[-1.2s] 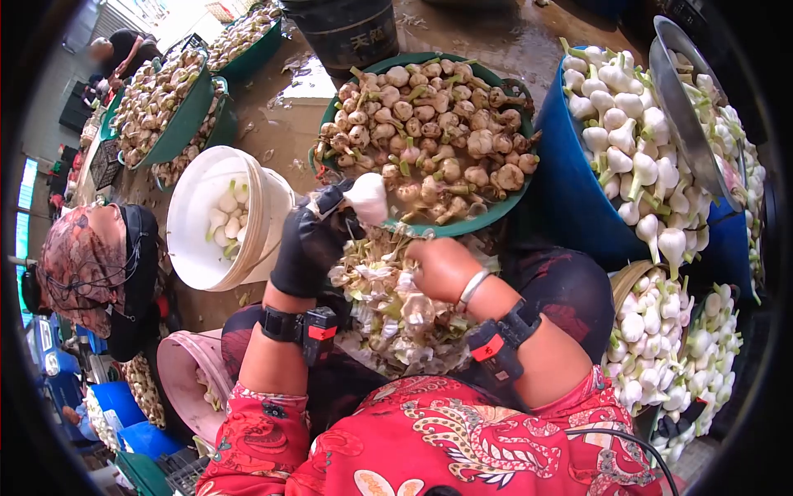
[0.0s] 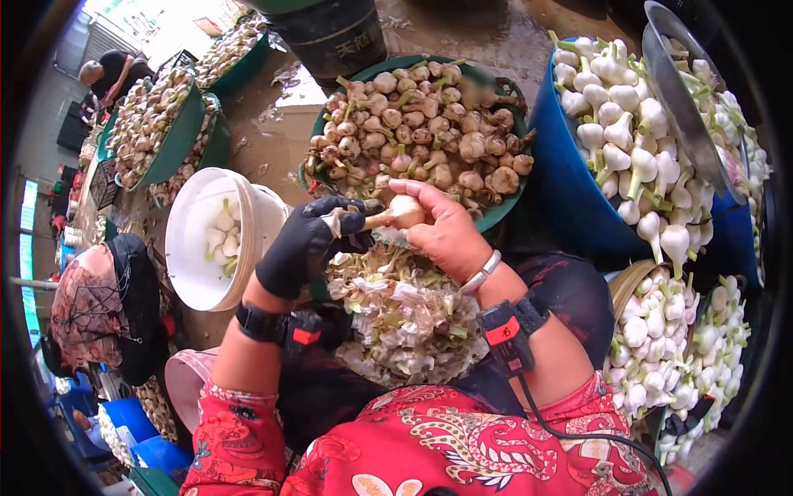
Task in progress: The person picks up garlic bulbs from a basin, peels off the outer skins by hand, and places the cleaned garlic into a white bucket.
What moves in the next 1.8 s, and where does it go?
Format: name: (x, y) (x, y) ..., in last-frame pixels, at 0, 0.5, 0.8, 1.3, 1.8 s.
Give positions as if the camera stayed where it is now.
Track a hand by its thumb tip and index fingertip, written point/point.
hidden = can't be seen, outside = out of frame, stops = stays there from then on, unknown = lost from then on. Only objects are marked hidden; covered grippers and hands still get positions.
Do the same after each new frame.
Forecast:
tan garlic bulb with stem: (404, 212) (395, 229) stops
left hand: (358, 216)/(373, 213) (363, 220)/(374, 211) (365, 224)/(382, 220) (369, 228)/(373, 216) (364, 222)/(378, 220)
right hand: (402, 230)/(392, 183) (387, 245)/(387, 213) (400, 228)/(396, 205) (397, 231)/(395, 208) (406, 220)/(393, 209)

